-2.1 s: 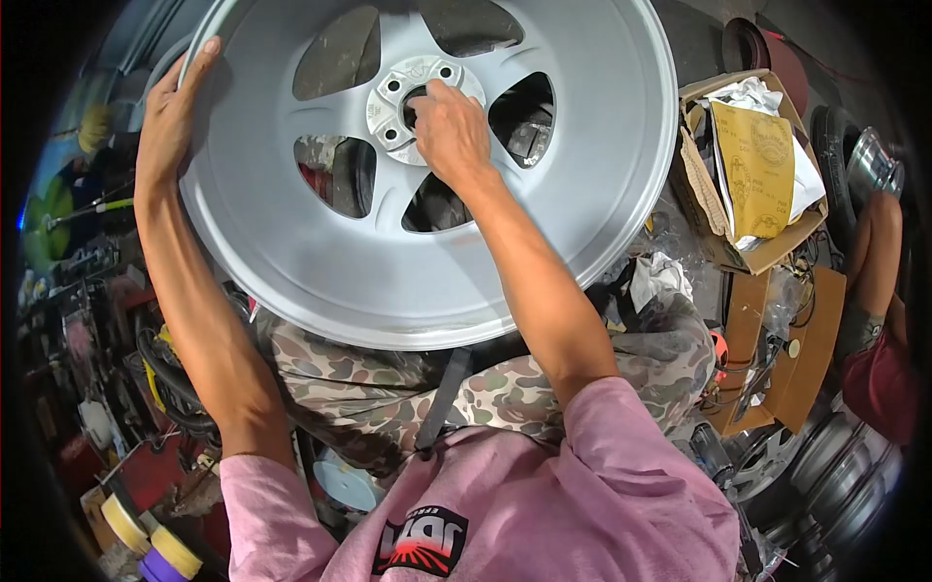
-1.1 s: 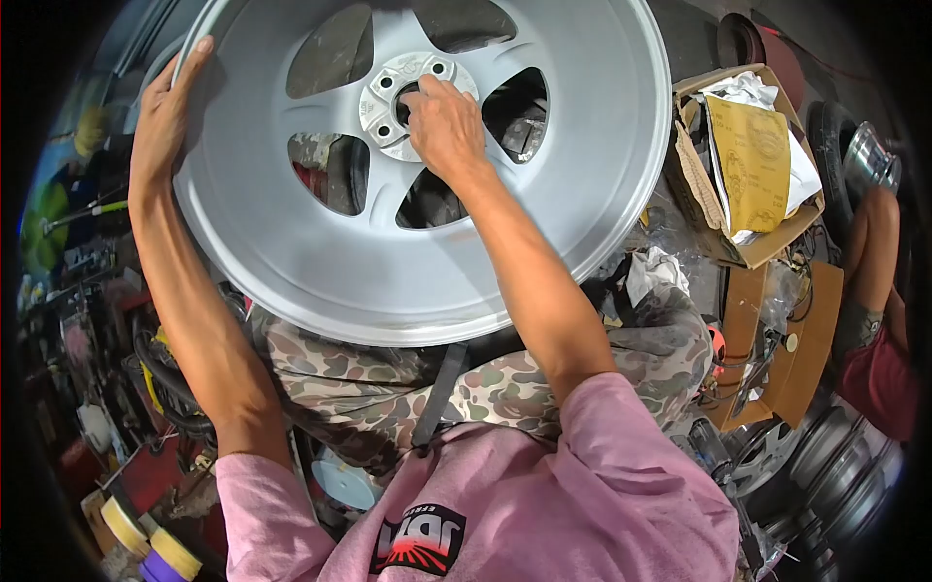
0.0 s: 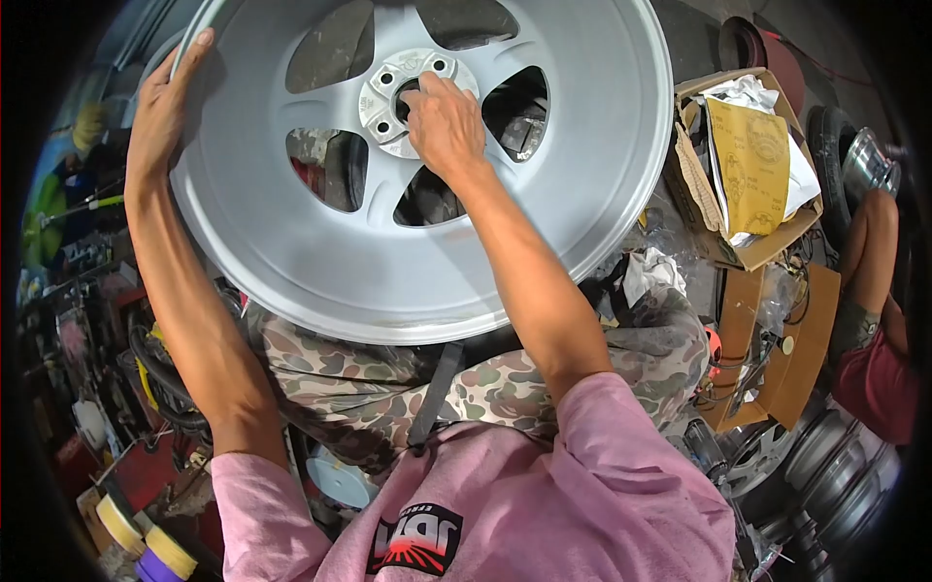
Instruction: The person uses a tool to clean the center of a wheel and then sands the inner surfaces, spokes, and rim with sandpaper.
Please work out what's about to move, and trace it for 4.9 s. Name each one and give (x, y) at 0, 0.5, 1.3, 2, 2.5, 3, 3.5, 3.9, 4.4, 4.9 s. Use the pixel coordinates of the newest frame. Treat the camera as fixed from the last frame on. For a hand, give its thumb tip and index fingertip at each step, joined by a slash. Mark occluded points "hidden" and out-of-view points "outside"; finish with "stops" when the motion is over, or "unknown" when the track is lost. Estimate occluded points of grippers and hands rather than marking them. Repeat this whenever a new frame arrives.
thin metal scraping tool: (406, 113) (406, 111) (405, 112) (407, 117) (404, 114) (485, 109) (479, 78) stops

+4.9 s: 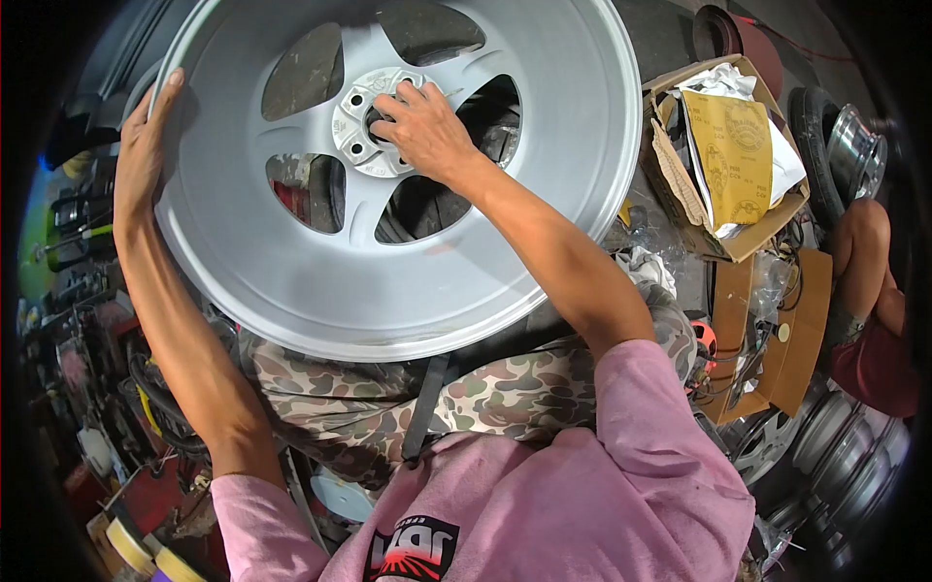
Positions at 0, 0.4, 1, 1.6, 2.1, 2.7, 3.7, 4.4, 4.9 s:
thin metal scraping tool: (450, 95) (447, 92) (422, 82) (394, 145) (390, 142) (387, 145) (376, 140) (376, 124) (374, 120)
right hand: (397, 136)/(383, 130) (397, 134)/(389, 136) (411, 126)/(400, 116) (420, 168)/(400, 153) (403, 157)/(395, 144) (399, 161)/(392, 152) (380, 148)/(378, 141) (387, 135)/(389, 129) (394, 132)/(388, 119)

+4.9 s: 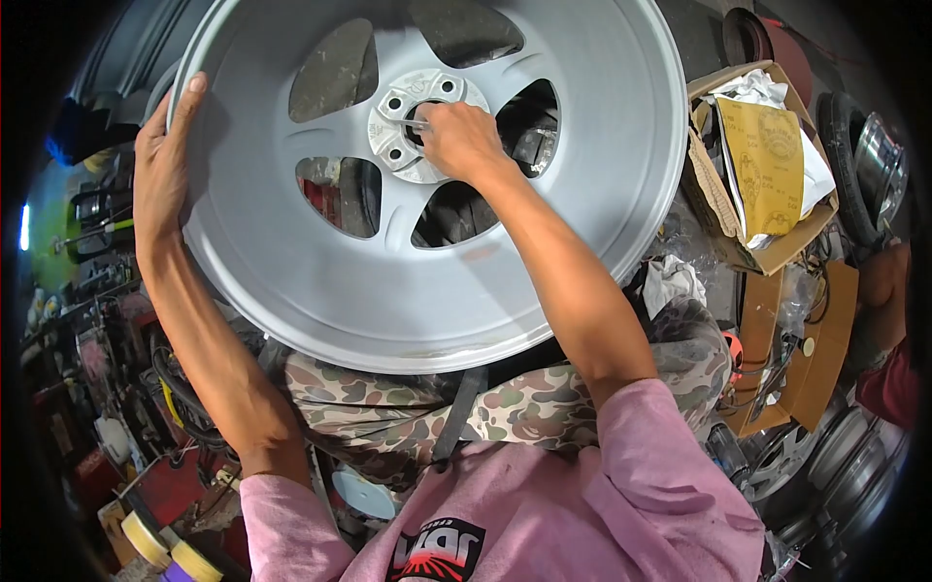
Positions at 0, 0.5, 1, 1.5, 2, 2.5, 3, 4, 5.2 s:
gray five-spoke wheel: (428, 160) (429, 159) (428, 160) (428, 159) (431, 159) (431, 160) (430, 159) (457, 136) (438, 124)
thin metal scraping tool: (409, 122) (401, 135) (409, 132) (419, 124) (464, 84) (454, 87) (463, 88) hidden hidden
left hand: (199, 81)/(206, 82) (204, 80)/(210, 84) (202, 81)/(210, 81) (201, 81)/(214, 79) (199, 81)/(207, 83) (199, 80)/(209, 83) (199, 80)/(205, 82) (206, 74)/(218, 61) (208, 60)/(219, 54)
right hand: (430, 136)/(423, 122) (427, 141)/(424, 135) (429, 141)/(424, 130) (435, 139)/(436, 130) (444, 136)/(427, 129) (446, 138)/(425, 130) (441, 136)/(428, 135) (652, 333)/(658, 326) (665, 339)/(668, 339)

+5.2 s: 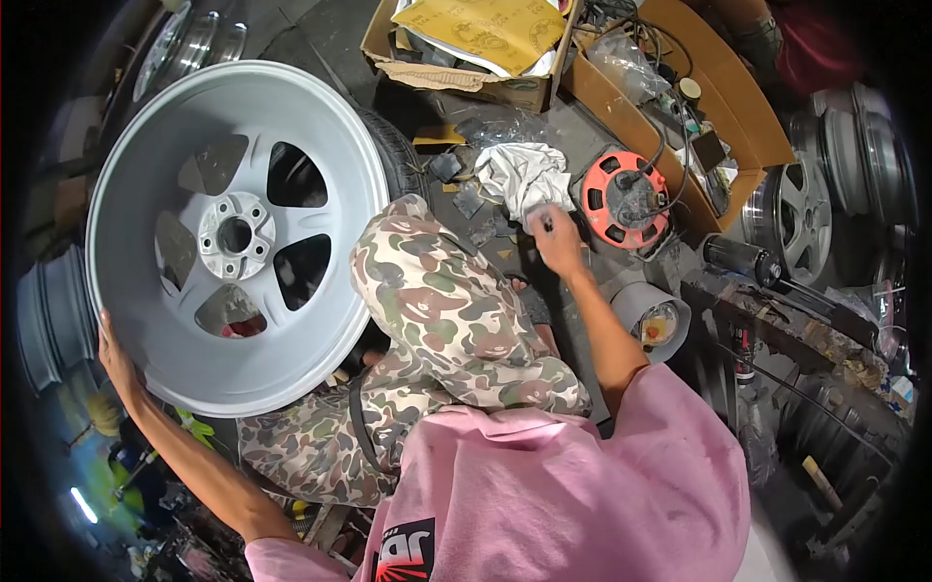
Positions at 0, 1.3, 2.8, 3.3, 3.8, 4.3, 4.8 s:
gray five-spoke wheel: (237, 237) (189, 275) (200, 269) (211, 263) (217, 263) stops
small piece of sandpaper: (539, 220) (222, 256) (237, 245) (231, 256) (216, 255) (230, 256) (222, 256)
left hand: (102, 316)/(107, 307) (98, 335)/(110, 325) stops
right hand: (531, 219)/(539, 215) (222, 253)/(225, 247) (251, 244)/(253, 243) (237, 262)/(242, 262) (213, 259)/(218, 260) (235, 261)/(240, 262) (228, 262)/(233, 263)

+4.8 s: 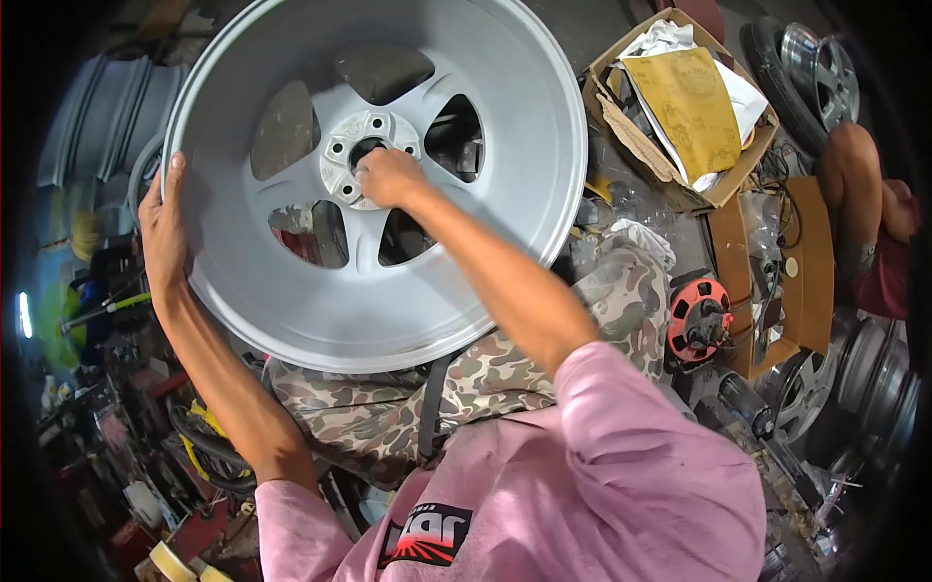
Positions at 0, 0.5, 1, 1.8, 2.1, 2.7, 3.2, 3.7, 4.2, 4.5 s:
gray five-spoke wheel: (374, 172) (371, 173) (348, 191) (316, 210) (314, 208) (318, 202) (324, 197) (341, 194) (348, 189) (319, 207)
small piece of sandpaper: (360, 166) (359, 158) (372, 149) (384, 166) (374, 154) (385, 171) (371, 164) (369, 155) (371, 152) (386, 148)
left hand: (179, 159)/(191, 160) (179, 160)/(189, 157) (183, 160)/(198, 149) (181, 164)/(195, 148) (185, 161)/(198, 145) (187, 156)/(198, 141) (188, 156)/(206, 141) (186, 154)/(202, 143) stops
right hand: (366, 177)/(366, 179) (360, 152)/(356, 156) (393, 150)/(395, 144) (397, 165)/(408, 164) (369, 168)/(372, 175) (391, 177)/(398, 176) (368, 166)/(368, 172) (365, 153)/(364, 161) (369, 147)/(360, 155) (401, 161)/(402, 155)

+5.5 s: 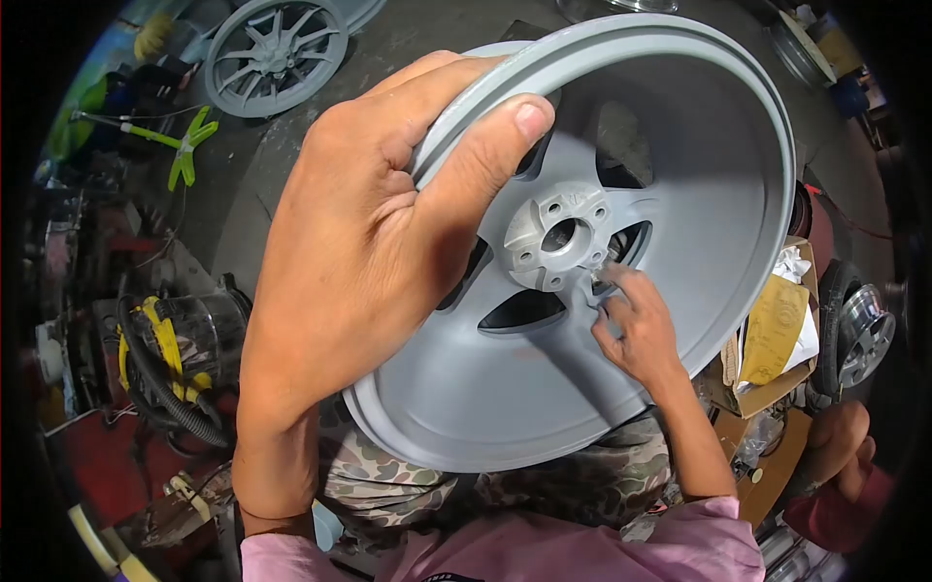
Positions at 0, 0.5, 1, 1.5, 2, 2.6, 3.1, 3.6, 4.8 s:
gray five-spoke wheel: (568, 244) (615, 276) (584, 260) (576, 258) (573, 262) (571, 260) (570, 266) (573, 276) (571, 288)
small piece of sandpaper: (601, 282) (551, 244) (564, 247) (540, 226) (551, 208) (539, 211) (559, 230) (552, 238) (545, 245)
left hand: (550, 117)/(524, 118) (501, 85)/(482, 79) (420, 46)/(418, 68) (421, 44)/(413, 60) (414, 45)/(406, 57) (414, 40)/(400, 54) (425, 52)/(409, 57) (437, 51)/(426, 48) (441, 48)/(443, 43)
right hand: (604, 318)/(611, 313) (531, 262)/(525, 259) (568, 254)/(564, 254) (543, 230)/(534, 231) (555, 207)/(541, 205) (537, 230)/(528, 229) (568, 256)/(565, 250) (554, 249)/(547, 245) (560, 260)/(550, 245)

